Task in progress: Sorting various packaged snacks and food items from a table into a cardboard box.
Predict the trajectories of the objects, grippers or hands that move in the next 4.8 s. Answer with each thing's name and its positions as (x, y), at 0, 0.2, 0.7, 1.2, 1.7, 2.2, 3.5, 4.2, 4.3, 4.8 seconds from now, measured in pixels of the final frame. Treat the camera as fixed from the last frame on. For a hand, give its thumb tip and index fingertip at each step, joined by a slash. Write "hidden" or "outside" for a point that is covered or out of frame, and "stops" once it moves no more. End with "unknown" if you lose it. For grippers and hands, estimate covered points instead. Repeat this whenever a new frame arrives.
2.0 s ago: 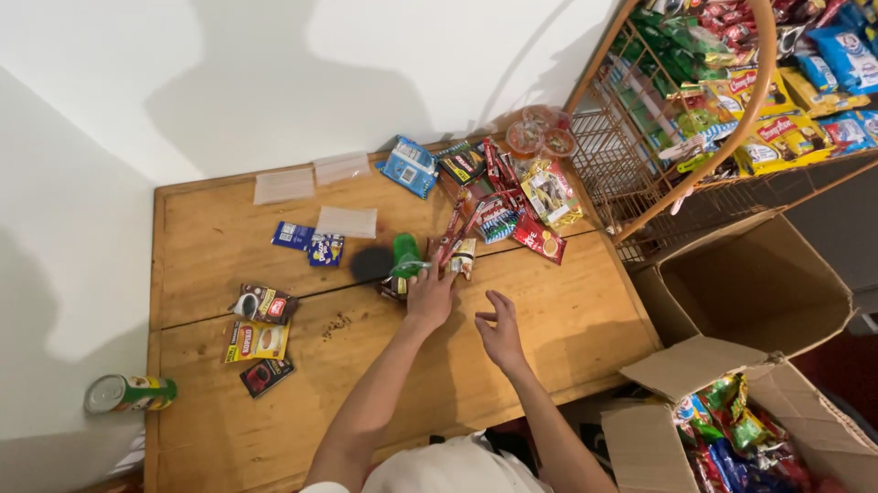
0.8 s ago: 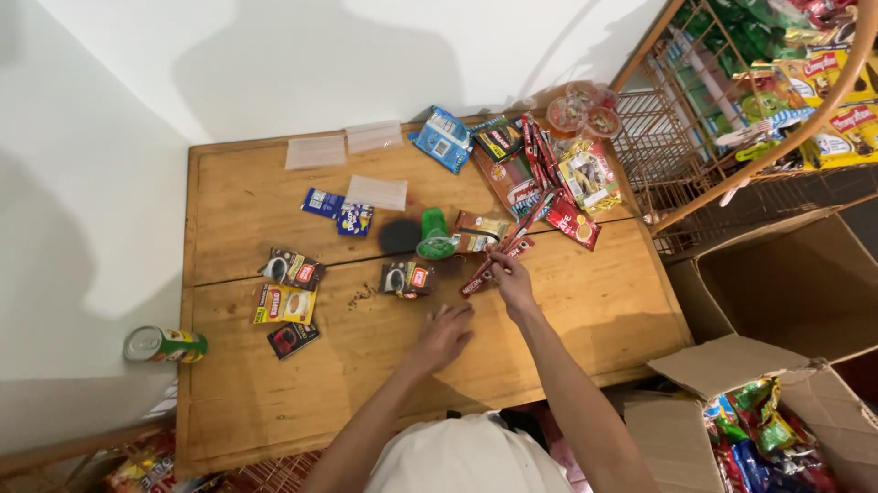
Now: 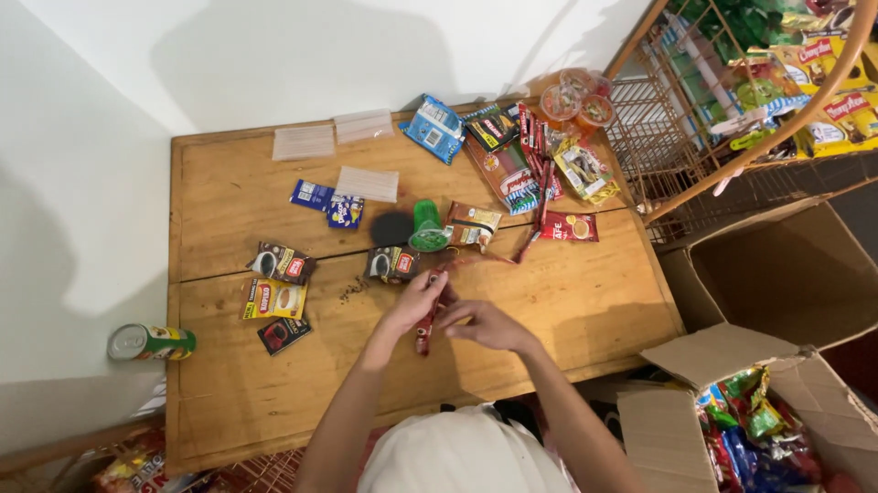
strip of red coffee sachets: (442, 290) (452, 279) (439, 277) (433, 258) (367, 248) (434, 276) (449, 283) (417, 263) (407, 261) (401, 270)
left hand: (447, 277)/(452, 287) (446, 275)/(449, 288) (420, 244)/(439, 246) (410, 244)/(432, 248) (332, 214)/(371, 208) (440, 259)/(439, 254) (452, 264)/(461, 269) (410, 236)/(422, 240) (395, 229)/(409, 234) (402, 238)/(406, 247)
right hand: (449, 330)/(443, 321) (470, 295)/(472, 279) (432, 310)/(433, 301) (432, 302)/(438, 278) (487, 309)/(488, 307) (469, 283)/(469, 291) (469, 281)/(470, 270) (450, 310)/(463, 270) (451, 320)/(459, 278) (483, 295)/(479, 290)

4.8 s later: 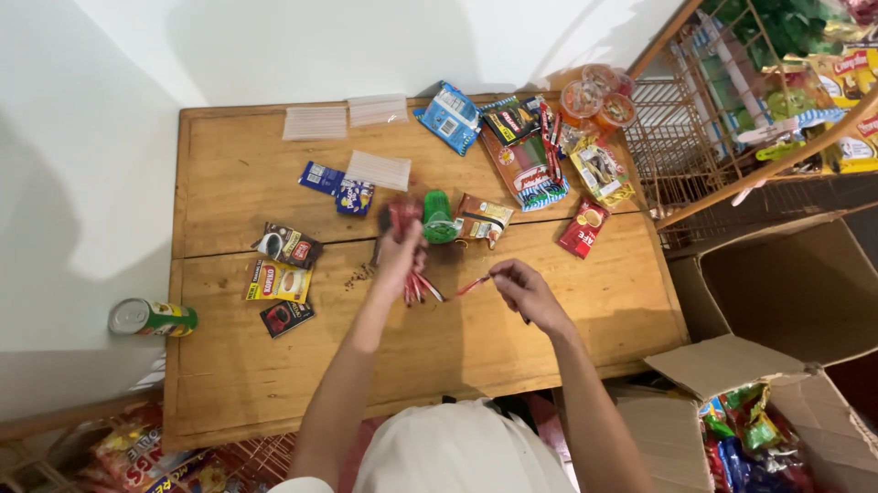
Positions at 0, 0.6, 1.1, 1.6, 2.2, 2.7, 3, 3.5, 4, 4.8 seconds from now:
strip of red coffee sachets: (410, 253) (448, 276) (454, 282) (461, 292) (470, 297) (489, 285) (492, 284) (501, 293) (517, 303) (659, 356)
left hand: (413, 220)/(416, 230) (451, 246)/(457, 247) (469, 262)/(466, 263) (470, 271)/(481, 279) (494, 307)/(486, 306) (491, 317)/(495, 312) (492, 315)/(495, 311) (500, 321)/(499, 326) (519, 334)/(500, 338) (622, 389)/(597, 378)
right hand: (492, 283)/(489, 277) (472, 288)/(472, 267) (470, 307)/(468, 281) (488, 276)/(500, 251) (476, 267)/(484, 237) (496, 250)/(503, 230) (502, 248)/(509, 228) (514, 252)/(503, 248) (530, 254)/(529, 272) (709, 351)/(691, 333)

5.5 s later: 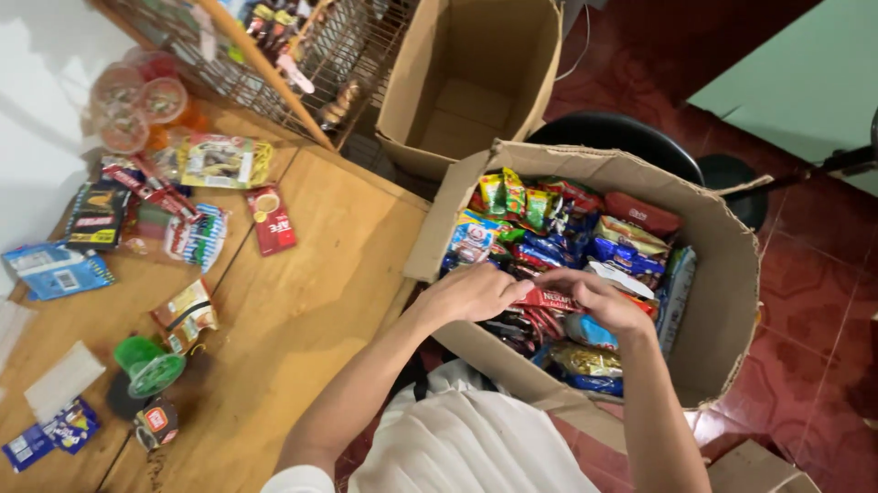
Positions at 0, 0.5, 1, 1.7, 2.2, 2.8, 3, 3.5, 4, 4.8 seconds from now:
strip of red coffee sachets: (543, 301) (543, 256) (514, 260) (507, 266) (508, 262) (504, 258) (501, 259) (504, 257) (515, 268) (527, 269)
left hand: (532, 286)/(510, 307) (539, 244)/(516, 243) (493, 254)/(495, 244) (499, 248)/(487, 248) (481, 246)/(485, 242) (487, 254)/(491, 247) (490, 249)/(489, 250) (485, 251)/(483, 250) (489, 270)/(506, 240) (505, 222)/(503, 204)
right hand: (580, 289)/(542, 281) (554, 258)/(545, 245) (520, 280)/(527, 266) (518, 279)/(520, 263) (519, 272)/(522, 259) (504, 283)/(504, 274) (501, 284)/(499, 270) (501, 279)/(498, 271) (529, 283)/(528, 264) (509, 210)/(507, 207)

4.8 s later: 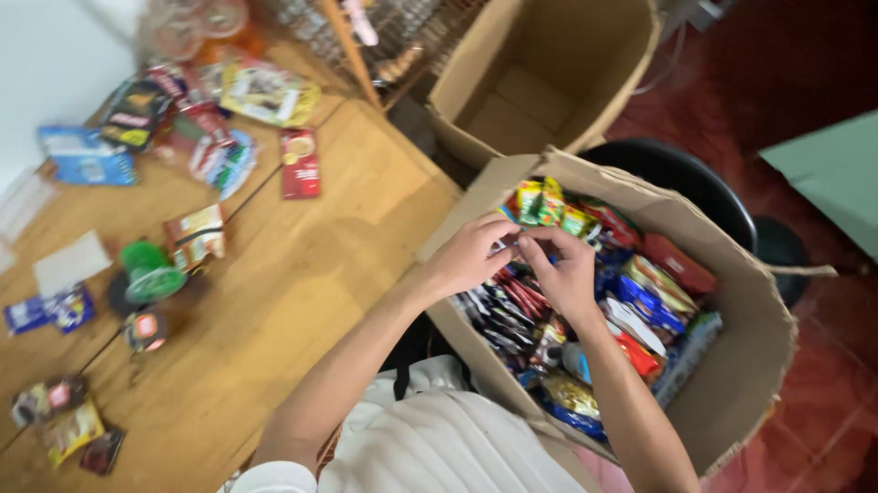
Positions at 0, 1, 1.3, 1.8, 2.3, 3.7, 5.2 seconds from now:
ice pop pack with blue striped ends: (203, 151) (203, 151) (203, 151) (188, 162) (167, 270) (197, 300) (225, 311)
left hand: (516, 252)/(520, 233) (216, 299)/(216, 292) (212, 300)/(211, 293) (236, 292)/(239, 288) (131, 283)/(181, 251) (200, 318)/(174, 278) (197, 284)/(204, 266)
right hand: (524, 241)/(523, 237) (233, 257)/(241, 257) (233, 198)/(235, 217) (229, 192)/(241, 203) (211, 305)/(232, 317) (229, 299)/(222, 261) (211, 292)/(212, 270)

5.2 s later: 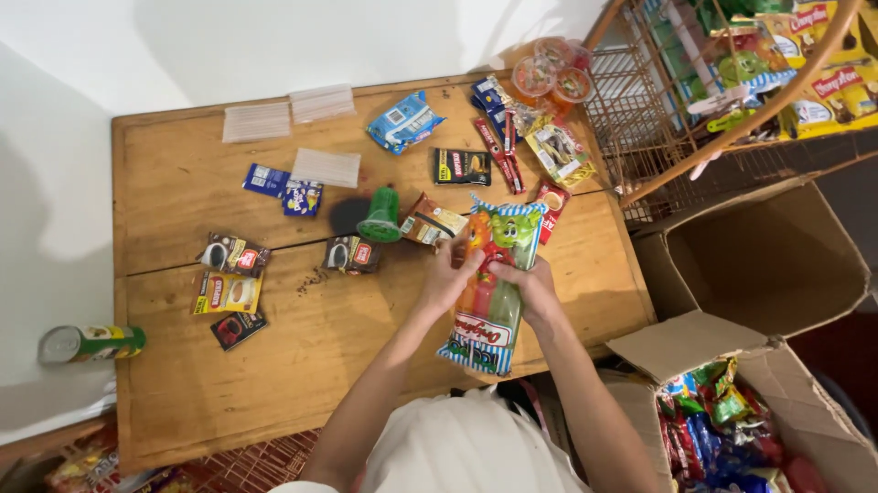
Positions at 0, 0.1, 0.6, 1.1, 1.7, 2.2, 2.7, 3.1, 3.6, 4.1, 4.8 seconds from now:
ice pop pack with blue striped ends: (492, 288) (493, 289) (527, 308) (610, 354) (750, 445) outside outside outside outside outside outside
left hand: (481, 254)/(469, 240) (489, 262)/(477, 248) (532, 322)/(520, 283) (608, 357)/(603, 318) (763, 440)/(746, 408) (801, 474)/(765, 454) outside outside outside outside outside
right hand: (492, 267)/(494, 250) (496, 266)/(497, 252) (538, 288)/(535, 278) (682, 362)/(636, 318) (782, 466)/(742, 421) outside/(812, 492) outside outside outside outside outside

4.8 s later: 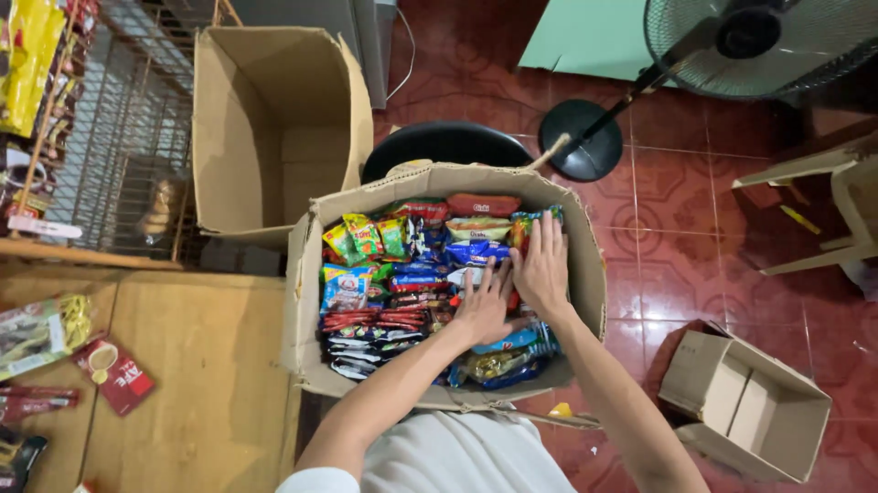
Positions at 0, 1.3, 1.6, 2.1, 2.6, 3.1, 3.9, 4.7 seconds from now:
left hand: (533, 324)/(512, 266) (526, 318)/(509, 263) (524, 315)/(509, 261) (517, 305)/(506, 266) (417, 311)/(417, 290) (248, 422)/(250, 400) outside outside
right hand: (517, 247)/(541, 218) (508, 241)/(535, 209) (505, 240)/(529, 207) (510, 236)/(528, 211) (437, 246)/(436, 226) (265, 355)/(257, 337) outside outside

